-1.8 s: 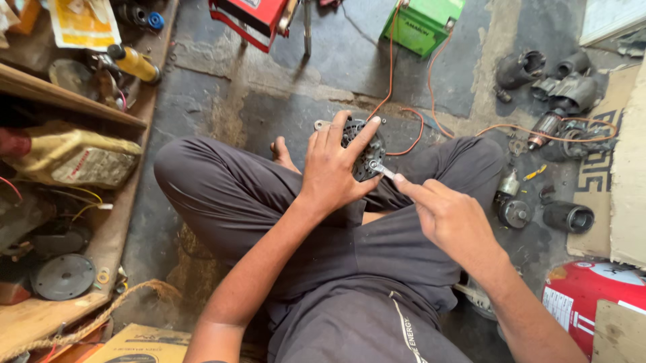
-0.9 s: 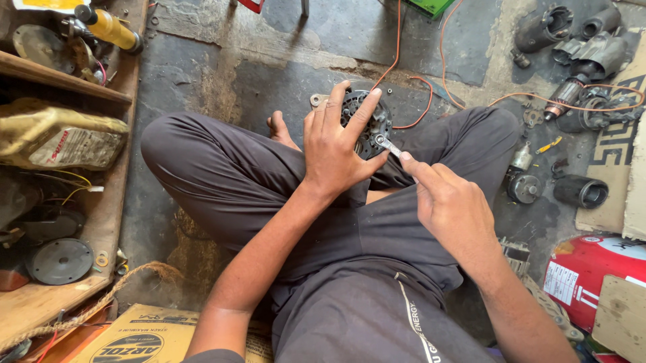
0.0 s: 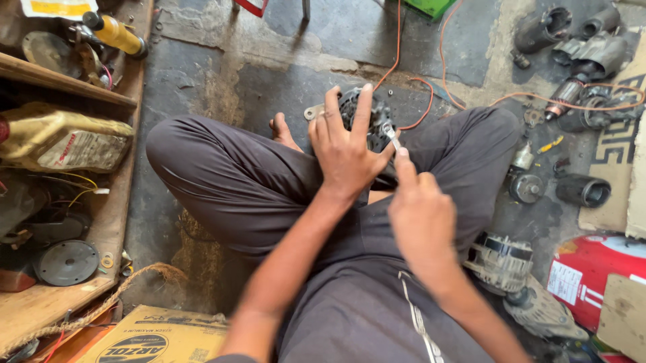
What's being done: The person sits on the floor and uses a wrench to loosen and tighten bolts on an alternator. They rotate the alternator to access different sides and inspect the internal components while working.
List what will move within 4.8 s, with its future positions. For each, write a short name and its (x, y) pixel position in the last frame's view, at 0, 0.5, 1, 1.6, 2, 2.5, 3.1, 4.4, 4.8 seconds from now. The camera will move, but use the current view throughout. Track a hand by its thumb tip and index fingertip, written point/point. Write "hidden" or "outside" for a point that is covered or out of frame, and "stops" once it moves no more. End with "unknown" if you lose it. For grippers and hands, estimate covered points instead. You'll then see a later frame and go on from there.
alternator with black cover: (365, 125) (367, 139) (367, 136) (367, 140) (367, 137) (367, 135) (368, 131) (377, 138) (373, 143)
silver ring wrench: (406, 159) (402, 189) (419, 173) (427, 167) (420, 171) (411, 171) (410, 169) (440, 153) (440, 108)
left hand: (396, 133)/(366, 86) (385, 159)/(375, 90) (391, 162)/(369, 94) (379, 163)/(381, 120) (378, 158)/(381, 116) (382, 153)/(376, 110) (388, 149)/(376, 106) (398, 156)/(371, 99) (379, 166)/(384, 107)
right hand: (407, 181)/(404, 153) (396, 174)/(387, 171) (414, 160)/(412, 177) (418, 157)/(430, 180) (409, 157)/(419, 184) (403, 154)/(412, 180) (404, 150)/(409, 178) (443, 159)/(432, 192) (430, 109)/(437, 103)

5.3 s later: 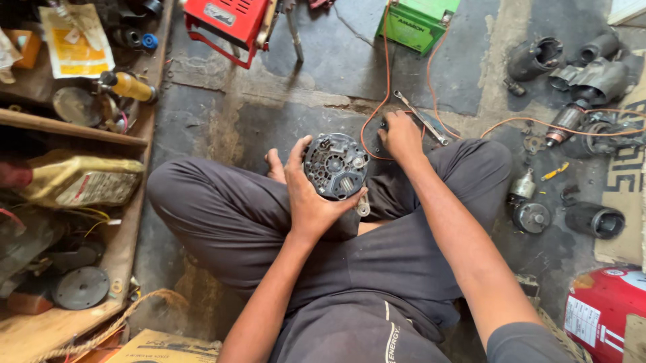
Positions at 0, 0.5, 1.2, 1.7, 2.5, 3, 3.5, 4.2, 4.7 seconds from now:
small metal nut: (383, 124) (358, 164) (332, 171) (341, 170) (330, 172) (335, 170) (341, 169) stops
right hand: (380, 132)/(385, 122) (383, 165)/(384, 154) (358, 170)/(365, 158) (362, 170)/(368, 160) (357, 172)/(381, 178) (362, 170)/(365, 160) (365, 168)/(363, 158) (363, 171)/(363, 162) (354, 165)/(362, 160)

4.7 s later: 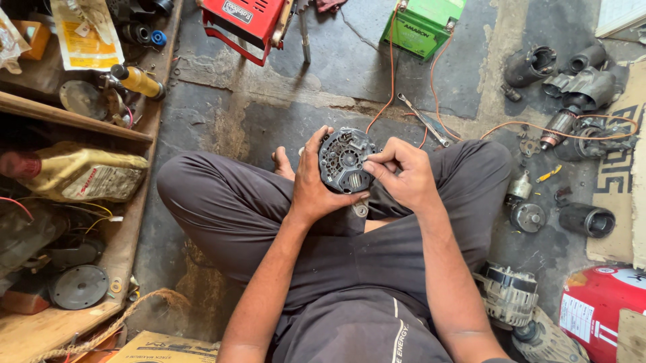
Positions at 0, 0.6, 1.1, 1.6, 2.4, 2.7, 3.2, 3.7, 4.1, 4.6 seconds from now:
alternator with black cover: (347, 162) (349, 165) (355, 168) (344, 164) (345, 164) (351, 168) (342, 174) (338, 162) (340, 173) (337, 182)
silver ring wrench: (424, 120) (420, 118) (442, 101) (420, 144) (393, 213) (344, 222) (329, 108) (400, 185) (343, 218) (333, 136)
left hand: (366, 194)/(321, 129) (368, 195)/(323, 130) (371, 193)/(329, 141) (371, 181)/(373, 164) (370, 176)/(369, 161) (379, 176)/(345, 147) (367, 181)/(335, 167) (362, 177)/(364, 166) (360, 188)/(356, 167) (357, 190)/(320, 160)
right hand: (365, 164)/(374, 159) (421, 110)/(425, 102) (438, 108)/(440, 93) (405, 149)/(404, 149) (404, 264)/(396, 236) (322, 279)/(326, 267) (300, 88)/(313, 68) (417, 198)/(423, 186) (332, 251)/(325, 241) (295, 108)/(303, 89)

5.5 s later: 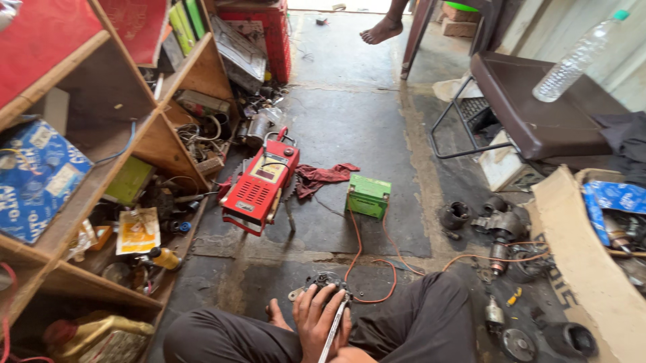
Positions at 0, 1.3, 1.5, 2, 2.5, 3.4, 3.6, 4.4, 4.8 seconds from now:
alternator with black cover: (325, 294) (326, 296) (332, 297) (324, 298) (330, 292) (330, 295) (330, 293) (334, 285) (327, 291)
silver ring wrench: (331, 336) (339, 337) (330, 330) (330, 242) (384, 326) (362, 251) (395, 279) (298, 307) (356, 249)
left hand: (344, 312)/(334, 291) (329, 315)/(311, 290) (318, 311)/(300, 287) (309, 304)/(301, 281) (315, 298)/(307, 276) (315, 300)/(308, 278) (315, 296)/(308, 276) (327, 304)/(303, 281) (354, 320)/(347, 296)
right hand: outside outside outside/(308, 354) (312, 232)/(320, 220) (406, 360)/(405, 337) (360, 217)/(371, 213) (418, 266)/(428, 263) (279, 308)/(285, 301) (353, 229)/(359, 226)

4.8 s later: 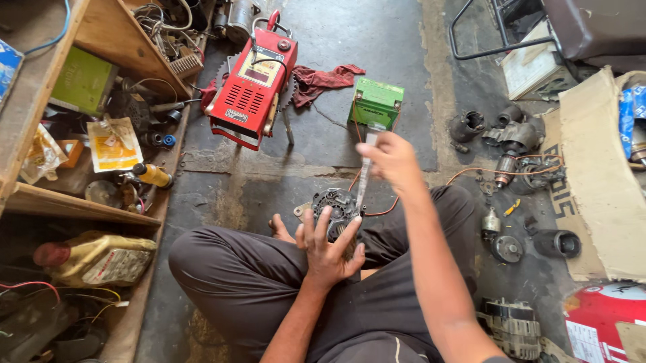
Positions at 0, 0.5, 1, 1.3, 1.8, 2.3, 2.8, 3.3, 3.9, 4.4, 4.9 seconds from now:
silver ring wrench: (364, 171) (382, 256) (301, 224) (344, 174) (403, 233) (405, 237) (381, 184) (339, 176) (346, 177) (361, 169) (310, 190)
left hand: (361, 243)/(356, 220) (353, 239)/(351, 215) (325, 232)/(312, 209) (335, 238)/(319, 212) (358, 239)/(353, 219) (360, 241)/(354, 220) (357, 244)/(357, 221) (358, 241)/(354, 220) (355, 241)/(352, 218) (357, 236)/(355, 217) (358, 236)/(334, 219)
right hand: (362, 149)/(368, 146) (392, 312)/(389, 289) (285, 238)/(284, 222) (325, 153)/(332, 142) (424, 244)/(426, 238) (417, 248)/(417, 240) (396, 169)/(400, 141) (326, 149)/(319, 131) (329, 129)/(330, 132) (364, 117)/(356, 125) (259, 182)/(272, 176)

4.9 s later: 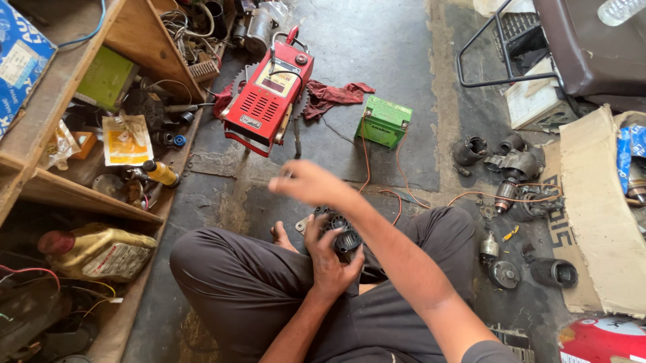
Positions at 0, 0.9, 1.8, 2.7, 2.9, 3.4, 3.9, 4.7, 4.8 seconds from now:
alternator with black cover: (336, 231) (336, 225) (337, 223) (335, 221) (329, 225) (321, 228) (324, 226) stops
silver ring wrench: (315, 197) (397, 237) (392, 198) (387, 196) (388, 199) (382, 199) (384, 196) (382, 186) (374, 181)
left hand: (360, 246)/(337, 227) (357, 241)/(355, 219) (361, 238)/(358, 215) (334, 257)/(318, 237) (340, 278)/(331, 263) (331, 272)/(313, 264) (328, 267)/(314, 263) stops
right hand: (267, 185)/(279, 181) (446, 232)/(438, 253) (441, 172)/(429, 176) (433, 162)/(425, 175) (435, 168)/(426, 178) (385, 193)/(378, 198) (388, 189)/(380, 194) (389, 171)/(375, 179) (380, 164)/(366, 174)

